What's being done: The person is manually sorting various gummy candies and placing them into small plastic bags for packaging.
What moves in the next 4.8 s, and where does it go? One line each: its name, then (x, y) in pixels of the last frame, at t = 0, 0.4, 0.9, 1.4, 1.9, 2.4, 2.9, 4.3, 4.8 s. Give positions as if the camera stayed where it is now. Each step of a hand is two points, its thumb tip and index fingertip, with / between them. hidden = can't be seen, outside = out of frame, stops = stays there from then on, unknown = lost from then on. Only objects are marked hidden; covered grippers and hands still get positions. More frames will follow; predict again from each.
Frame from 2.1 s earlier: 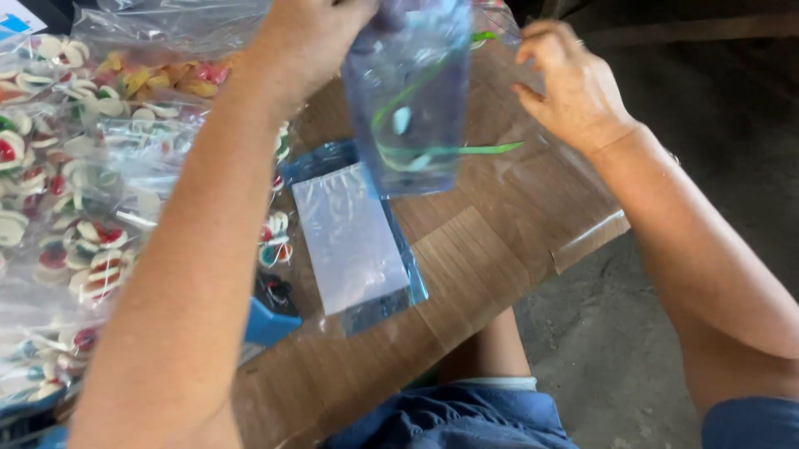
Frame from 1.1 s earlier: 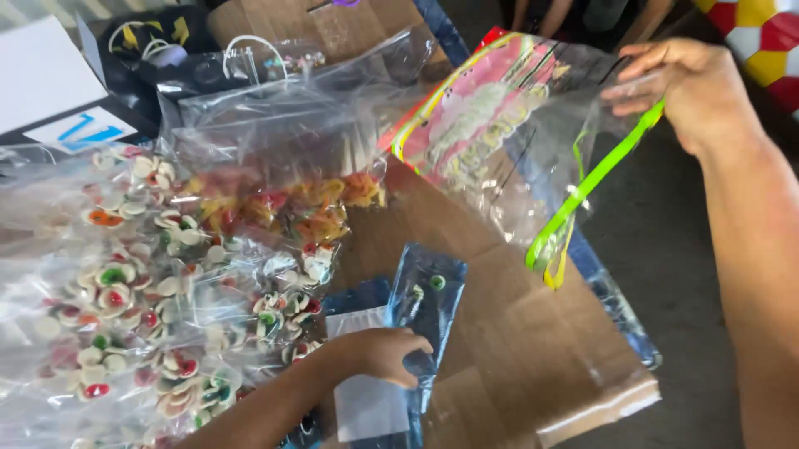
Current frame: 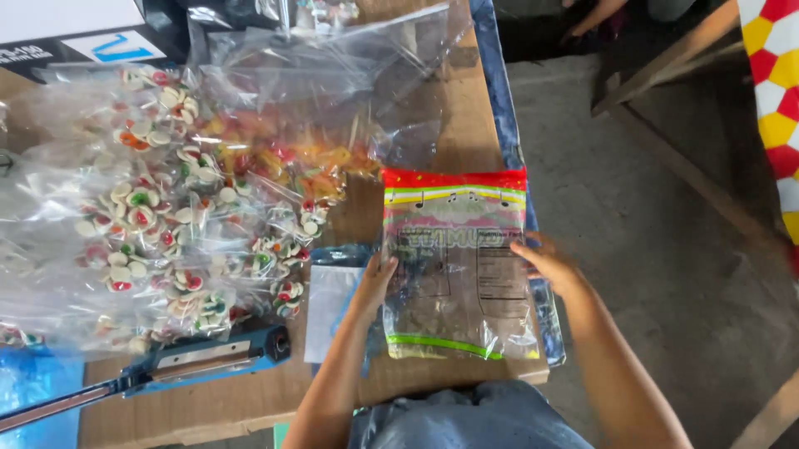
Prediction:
empty printed gummy candy bag: (457, 262) (493, 258) (529, 282) (598, 260) (627, 204) (527, 96) outside outside outside
large clear plastic packing bag: (331, 94) (331, 94) (331, 94) (331, 94) (331, 94) (331, 94) (331, 94) (331, 94) (369, 95)
left hand: (398, 252)/(388, 250) (396, 255)/(393, 253) (451, 322)/(410, 284) (474, 319)/(465, 316) (562, 268)/(560, 287) (509, 149)/(462, 135) (418, 43)/(412, 33) (394, 134)/(364, 137) (369, 163)/(367, 168)
right hand: (511, 241)/(525, 233) (535, 241)/(536, 235) (575, 250)/(553, 182) (630, 171)/(632, 168) (562, 148)/(547, 156) (505, 79)/(465, 82) outside outside (329, 68)/(328, 64)

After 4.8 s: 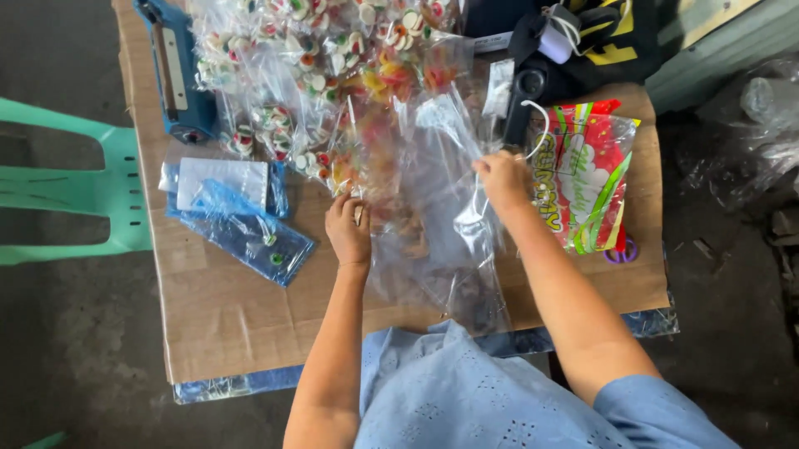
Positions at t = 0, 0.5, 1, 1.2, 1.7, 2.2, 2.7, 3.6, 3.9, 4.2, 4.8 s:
small blue bag with green eyeball gummies: (253, 233) (246, 227) (257, 242) (248, 256) (241, 278) (508, 163) (553, 175) stops
large clear plastic packing bag: (443, 206) (490, 182) (400, 203) (347, 223) (373, 224) (373, 224) (395, 219) (330, 228) (305, 239) (314, 264) (282, 272)
left hand: (369, 205)/(363, 203) (305, 236)/(288, 203) (270, 263)/(261, 257) (269, 269)/(252, 244) (247, 298)/(237, 276) (282, 235)/(280, 219) (350, 201)/(337, 189) (291, 225)/(265, 192) (343, 232)/(315, 187) (357, 217)/(346, 207) (184, 300)/(196, 288)
right hand: (473, 164)/(480, 164) (563, 171)/(551, 166) (411, 195)/(424, 167) (303, 189)/(307, 174) (251, 269)/(250, 266) (536, 189)/(544, 169) (471, 185)/(463, 214) (378, 165)/(359, 156) (358, 193)/(354, 185) (349, 234)/(350, 228) (404, 253)/(410, 249)

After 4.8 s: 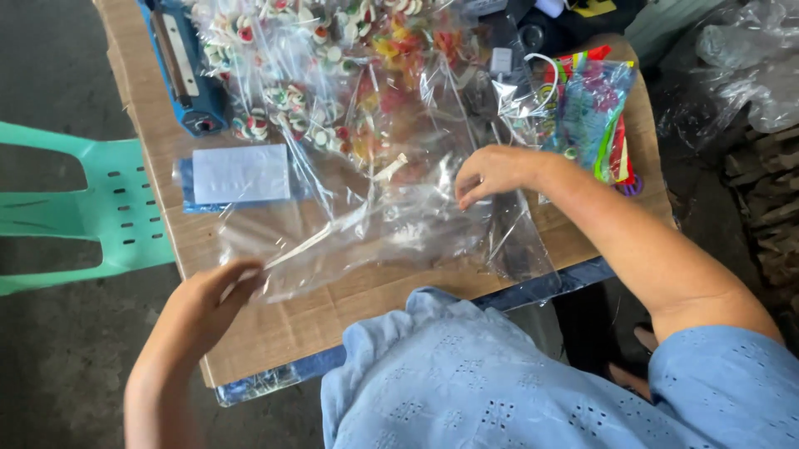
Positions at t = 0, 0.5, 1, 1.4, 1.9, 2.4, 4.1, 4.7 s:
large clear plastic packing bag: (356, 237) (343, 276) (297, 270) (270, 282) (278, 276) (306, 260) (308, 264) (311, 230)
large empty clear plastic bag: (499, 187) (499, 187) (499, 187) (499, 187) (450, 185) (430, 149) hidden hidden
left hand: (256, 284)/(261, 272) (223, 365)/(233, 369) (245, 239)/(236, 231) (349, 269)/(344, 257) (363, 283)/(360, 269) (387, 268)/(383, 254) (386, 252)/(385, 252) (388, 204)/(365, 186)
right hand: (461, 209)/(464, 206) (485, 233)/(464, 231) (369, 185)/(368, 182) (376, 219)/(381, 192) (447, 196)/(498, 153) (444, 168)/(456, 149) unknown

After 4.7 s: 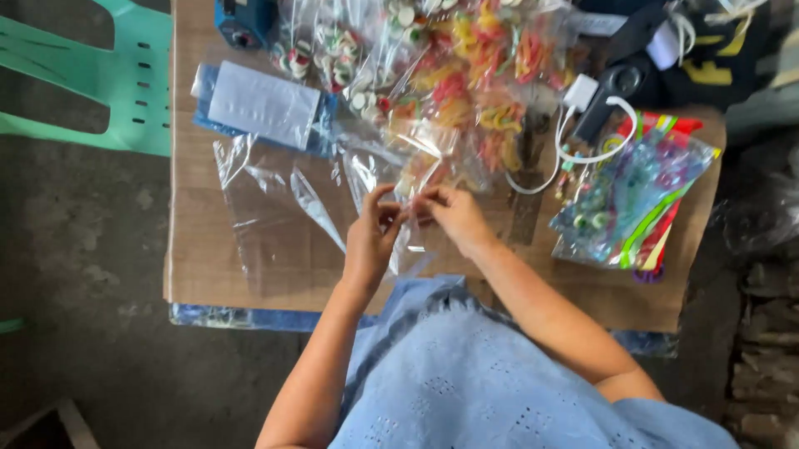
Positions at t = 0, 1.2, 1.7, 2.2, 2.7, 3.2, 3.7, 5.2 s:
large clear plastic packing bag: (318, 212) (285, 228) (198, 271) (294, 246) (276, 234) (257, 230) (284, 244) (296, 235)
small packet of gummy worms: hidden hidden hidden (412, 192) (412, 192) (412, 192) (412, 192) (350, 241)
small packet of gummy worms: hidden hidden (396, 143) (396, 143) (403, 134) (417, 147) (425, 154) (412, 187)
left hand: (406, 216)/(390, 188) (243, 233)/(231, 223) (67, 286)/(75, 252) (268, 304)/(289, 265) (255, 270)/(262, 212) (302, 242)/(290, 188) (342, 254)/(332, 191) (323, 244)/(339, 200)
right hand: (417, 201)/(416, 198) (356, 224)/(355, 220) (319, 278)/(288, 247) (399, 246)/(383, 222) (406, 145)/(403, 120) (423, 161)/(431, 138) (357, 250)/(354, 218) (436, 201)/(417, 192)

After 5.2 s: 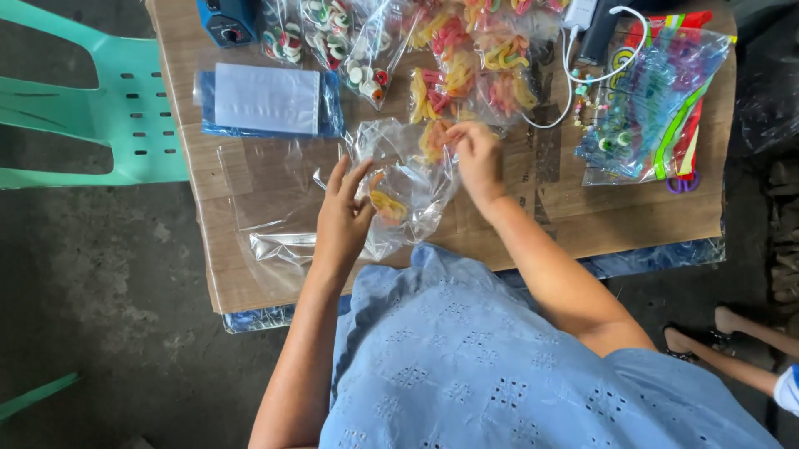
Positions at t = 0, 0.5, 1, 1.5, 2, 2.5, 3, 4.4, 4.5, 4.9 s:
large clear plastic packing bag: (337, 206) (334, 205) (339, 203) (335, 199) (335, 199) (336, 200) (343, 194) (360, 185) (362, 188) (370, 183)
small packet of gummy worms: (387, 206) (378, 202) (360, 195) (352, 193) (351, 188) (349, 188) (353, 186) hidden hidden (321, 179)
small packet of gummy worms: (434, 140) (454, 132) (412, 210) (404, 199) hidden hidden hidden hidden hidden hidden
small packet of gummy worms: (427, 94) (427, 94) (427, 94) (426, 89) (422, 181) (411, 175) (413, 164) hidden hidden hidden
small packet of yellow gummy worms: hidden hidden (475, 133) (475, 133) (475, 133) (502, 127) (427, 183) hidden hidden hidden
small packet of gummy worms: (509, 94) (509, 94) (509, 94) (509, 94) (509, 94) (509, 94) (516, 88) (483, 114) (480, 117) (482, 127)
left hand: (365, 210)/(371, 162) (385, 231)/(372, 167) (403, 221)/(396, 153) (394, 219)/(393, 153) (401, 204)/(394, 136) (400, 215)/(399, 145) (401, 214)/(394, 147) (323, 264)/(290, 175) (355, 238)/(333, 158) (416, 203)/(415, 135)
right hand: (462, 147)/(442, 142) (455, 142)/(456, 125) (447, 175)/(432, 158) (424, 110)/(422, 96) (469, 161)/(458, 154) (508, 134)/(507, 124) (498, 123)/(501, 108) (428, 128)/(400, 100) (469, 91)/(455, 76) (484, 145)/(483, 123)

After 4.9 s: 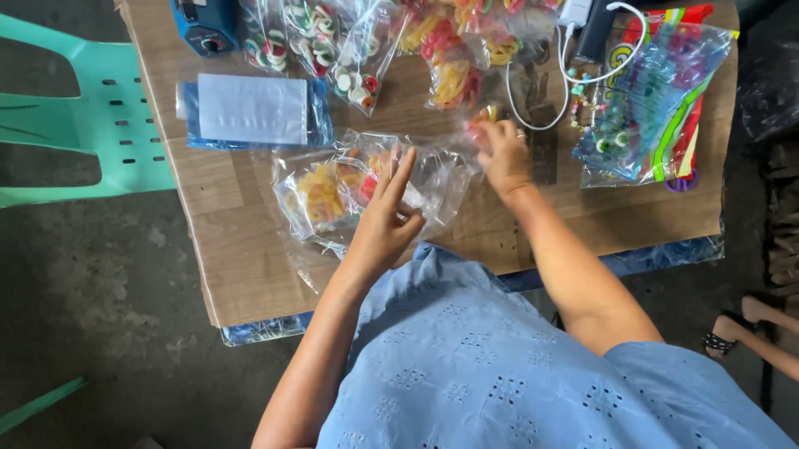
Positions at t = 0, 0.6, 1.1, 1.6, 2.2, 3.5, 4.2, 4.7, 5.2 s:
large clear plastic packing bag: (368, 200) (370, 192) (363, 180) (373, 178) (368, 185) (368, 191) (372, 198) (374, 197) (378, 195)
small packet of gummy worms: (482, 128) (418, 196) (410, 176) hidden hidden hidden hidden hidden hidden
small packet of gummy worms: (431, 37) (431, 37) (440, 32) (426, 178) (415, 173) hidden hidden hidden hidden
small packet of gummy worms: (453, 85) (453, 85) (453, 85) (453, 85) (499, 85) hidden hidden hidden hidden
small packet of gummy worms: hidden hidden hidden hidden (447, 51) (447, 127) (539, 122) (424, 191) (437, 184)
small packet of gummy worms: hidden hidden hidden hidden hidden (475, 108) (484, 108) (484, 108) (533, 110)
left hand: (416, 218)/(413, 150) (409, 197)/(386, 124) (407, 192)/(385, 127) (417, 190)/(397, 114) (415, 199)/(400, 127) (435, 212)/(433, 138) (435, 219)/(416, 153) (406, 226)/(384, 157) (435, 213)/(422, 147)
right hand: (484, 148)/(483, 125) (444, 208)/(429, 185) (447, 48)/(442, 24) (464, 166)/(446, 139) (490, 89)/(499, 72) (498, 118)/(494, 104) (537, 132)/(550, 110) (463, 157)/(452, 152) (531, 127)/(534, 116)

